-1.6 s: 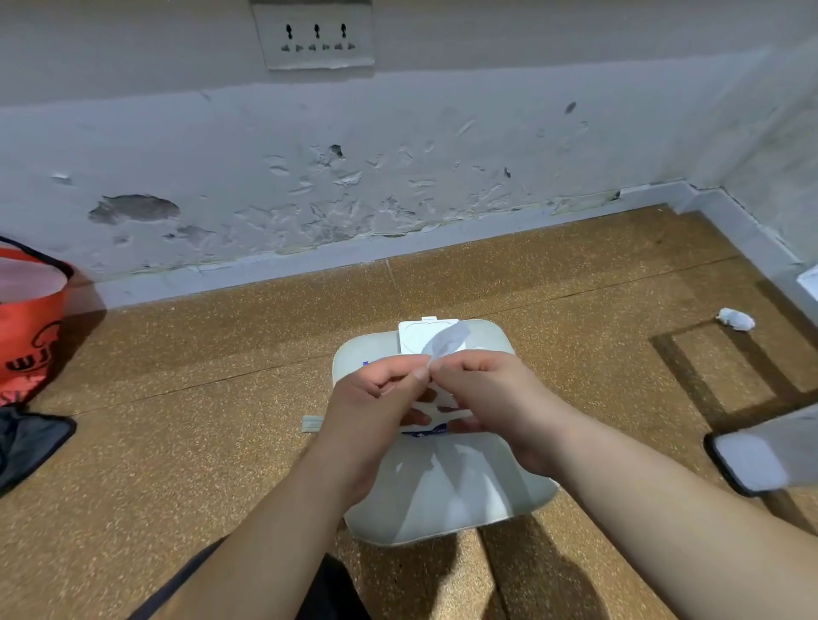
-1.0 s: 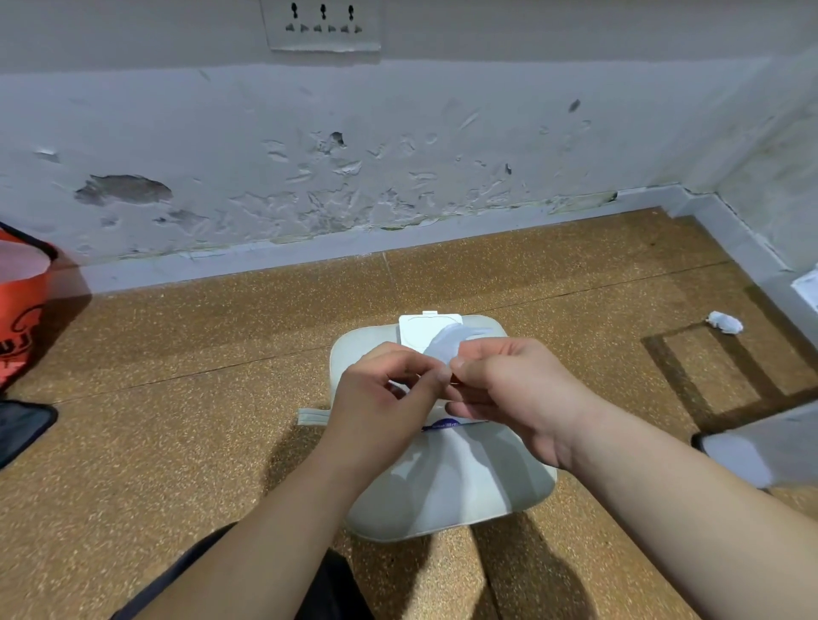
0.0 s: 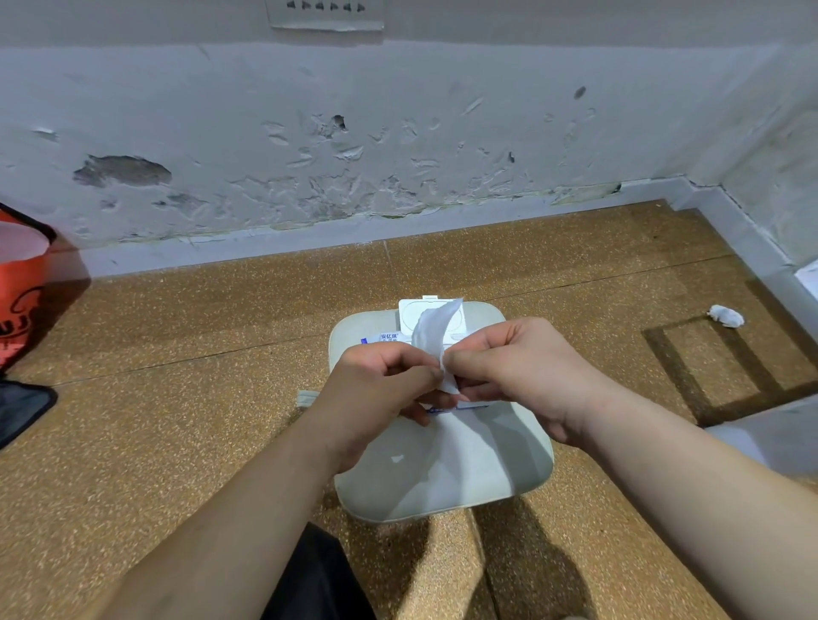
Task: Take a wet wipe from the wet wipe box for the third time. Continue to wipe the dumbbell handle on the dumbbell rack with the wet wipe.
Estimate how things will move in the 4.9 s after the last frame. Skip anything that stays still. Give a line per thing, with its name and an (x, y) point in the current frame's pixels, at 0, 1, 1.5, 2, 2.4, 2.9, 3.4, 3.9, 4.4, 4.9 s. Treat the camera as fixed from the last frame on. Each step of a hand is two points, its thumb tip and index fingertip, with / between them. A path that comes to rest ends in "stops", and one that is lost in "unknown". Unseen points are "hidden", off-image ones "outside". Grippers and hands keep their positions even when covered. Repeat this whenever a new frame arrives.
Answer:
white wet wipe: (437, 335) (421, 345) (378, 329) (377, 338) (437, 358) hidden hidden hidden hidden hidden
white wet wipe: hidden hidden (504, 329) (454, 359) (458, 352) (463, 339) (463, 339) hidden hidden hidden
left hand: (436, 377)/(441, 377) (437, 343)/(427, 342) (365, 329)/(382, 324) (351, 307)/(384, 320) (416, 324)/(448, 335) unknown
right hand: (455, 372)/(451, 379) (461, 351)/(462, 351) (542, 320)/(542, 323) (490, 350)/(493, 358) (446, 289)/(420, 357) unknown

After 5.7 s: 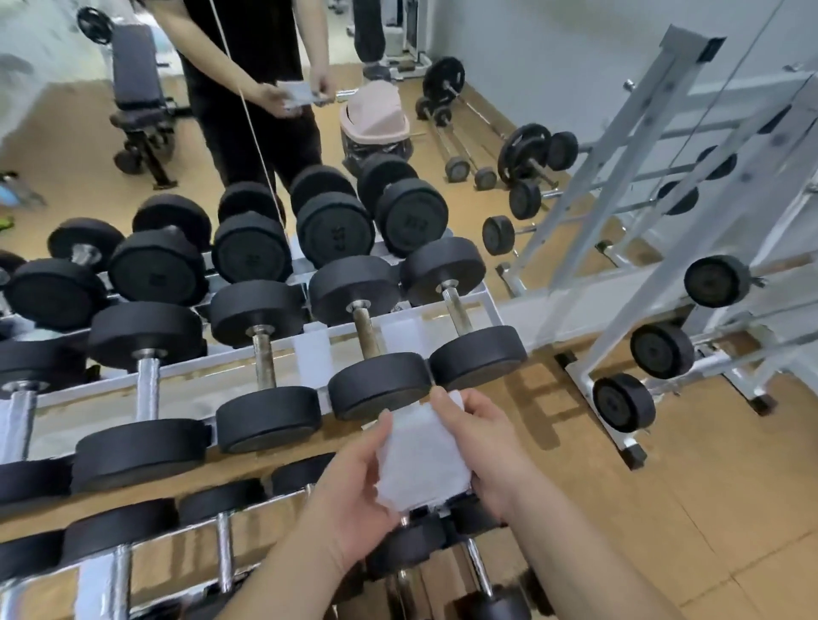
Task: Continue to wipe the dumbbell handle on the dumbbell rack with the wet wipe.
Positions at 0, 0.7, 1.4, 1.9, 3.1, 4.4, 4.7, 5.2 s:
white wet wipe: (421, 456) (303, 311) hidden hidden (337, 311) (316, 302) (369, 333) (369, 336)
left hand: (398, 415)/(426, 427) (304, 302)/(314, 303) (352, 316)/(378, 327) (356, 311)/(383, 325) (344, 306)/(347, 315) (326, 308)/(324, 295) (357, 348)/(385, 323) (362, 337)/(374, 336)
right hand: (426, 389)/(437, 422) (371, 314)/(375, 329) (382, 325)/(377, 325) (383, 327)/(376, 329) (380, 326)/(374, 329) (382, 325)/(375, 324) (385, 323)/(382, 318) (386, 320)/(385, 312)

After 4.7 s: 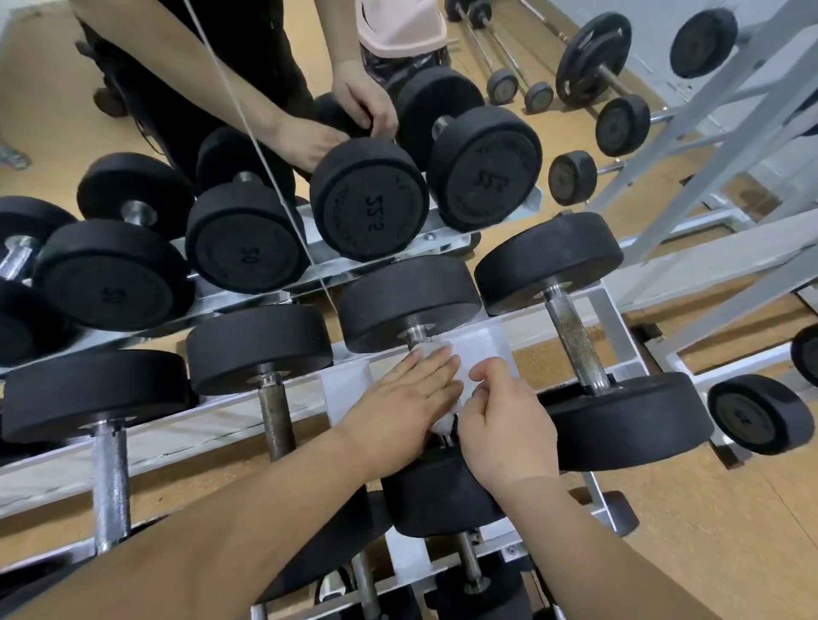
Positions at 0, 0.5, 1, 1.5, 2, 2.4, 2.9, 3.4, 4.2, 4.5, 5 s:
white wet wipe: (442, 387) (442, 389) (446, 398) (451, 408) (389, 419) (428, 412) (442, 331) (434, 382) (410, 361) (425, 417) (400, 385)
left hand: (424, 412)/(466, 371) (432, 396)/(448, 386) (450, 392)/(436, 392) (444, 420)/(451, 407) (382, 378)/(407, 385) (420, 380)/(410, 362) (416, 429)/(420, 395) (415, 442)/(423, 400) (410, 445)/(401, 402) stops
right hand: (477, 390)/(469, 376) (479, 384)/(473, 362) (484, 382)/(479, 357) (479, 395)/(478, 359) (454, 374)/(448, 388) (449, 382)/(431, 386) (426, 348)/(427, 352) (437, 418)/(436, 402) (440, 402)/(401, 387) (448, 445)/(432, 459) (427, 348)/(411, 360)

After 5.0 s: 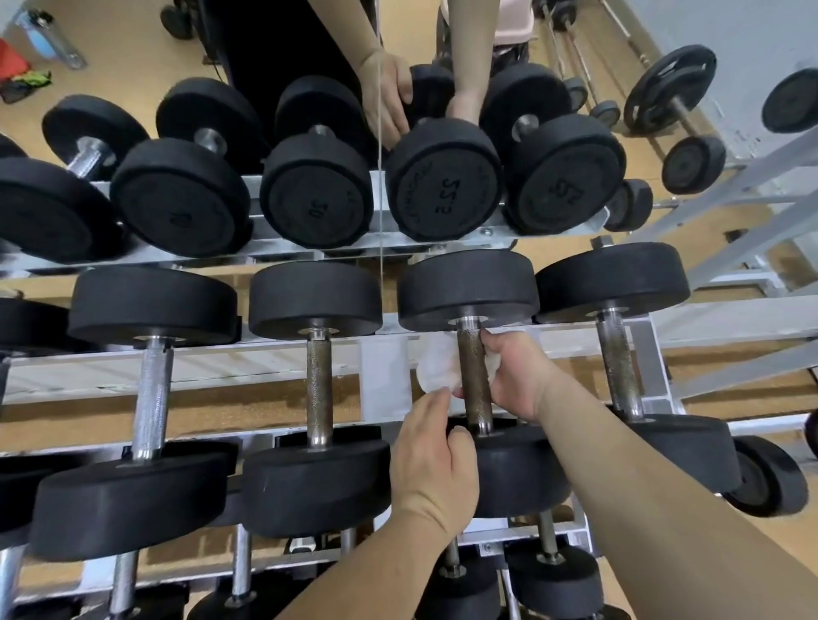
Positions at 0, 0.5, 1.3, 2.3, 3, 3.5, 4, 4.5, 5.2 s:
white wet wipe: (442, 368) (444, 365) (714, 356) (595, 345) (608, 384) (710, 384) (622, 375) (624, 397) (638, 365)
left hand: (452, 427)/(449, 386) (454, 425)/(447, 383) (619, 400)/(610, 401) (652, 401)/(636, 433) (649, 405)/(626, 423) (639, 354)/(638, 366) (615, 358)/(601, 357) (634, 358)/(629, 362) (654, 365)/(655, 351)
right hand: (475, 339)/(459, 347) (477, 329)/(458, 337) (727, 340)/(696, 352) (617, 323)/(595, 332) (616, 363)/(619, 385) (739, 351)/(696, 347) (695, 348)/(692, 345) (697, 371)/(678, 353) (694, 370)/(672, 357)

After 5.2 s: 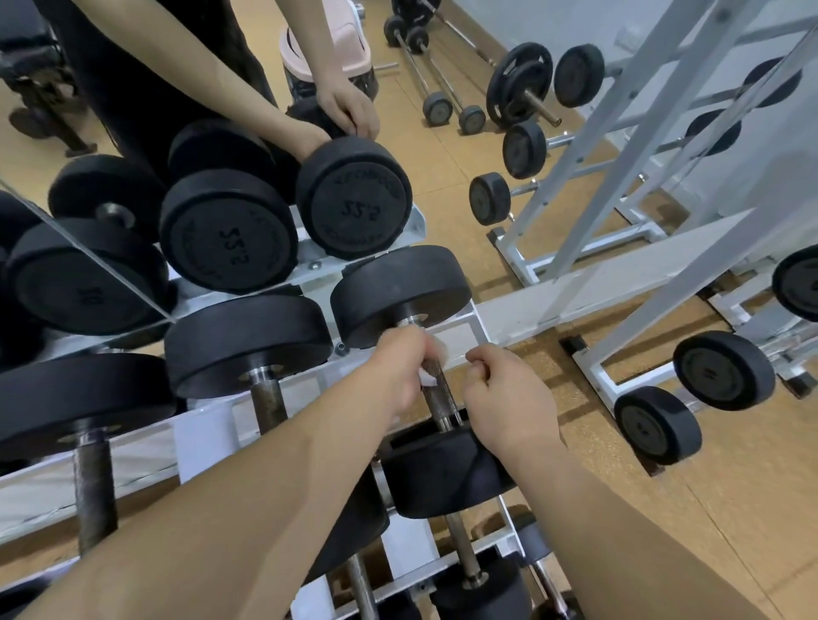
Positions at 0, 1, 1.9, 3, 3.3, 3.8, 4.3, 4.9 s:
white wet wipe: (428, 372) (412, 366) (414, 383) (421, 386) (444, 408) (430, 368) hidden hidden
left hand: (437, 369)/(444, 352) (425, 373)/(437, 370) (408, 366)/(393, 383) (425, 357)/(438, 354) (442, 394)/(455, 394) (423, 359)/(438, 344) (438, 372)/(452, 366) (432, 381)/(448, 383)
right hand: (479, 362)/(468, 352) (436, 367)/(452, 386) (460, 369)/(476, 402) (463, 360)/(475, 399) (462, 359)/(473, 398) stops

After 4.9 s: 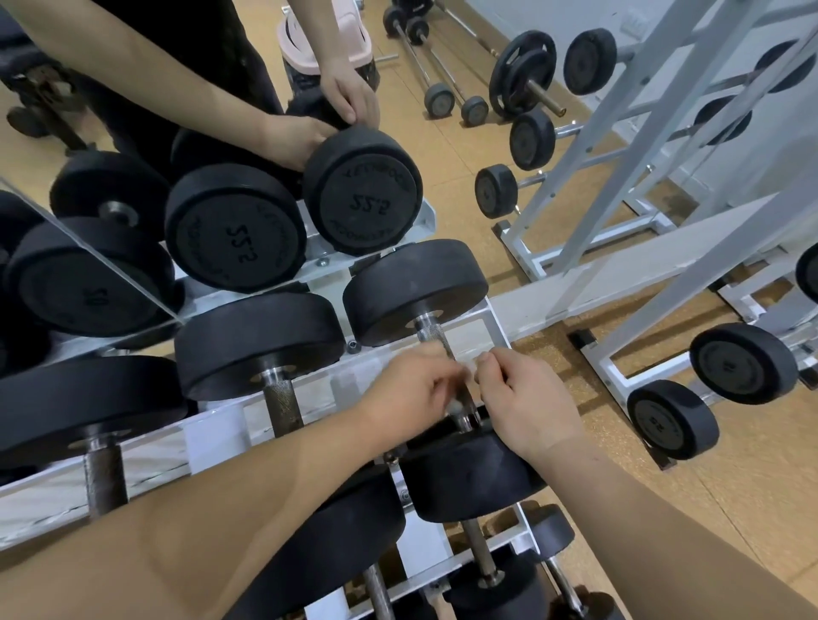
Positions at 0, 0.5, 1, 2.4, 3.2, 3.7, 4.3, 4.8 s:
white wet wipe: hidden (425, 330) (465, 379) outside hidden hidden hidden hidden
left hand: (449, 379)/(465, 380) (438, 374)/(458, 378) (438, 413)/(471, 424) outside unknown
right hand: (485, 354)/(489, 394) (485, 351)/(486, 393) (489, 352)/(492, 391) outside unknown

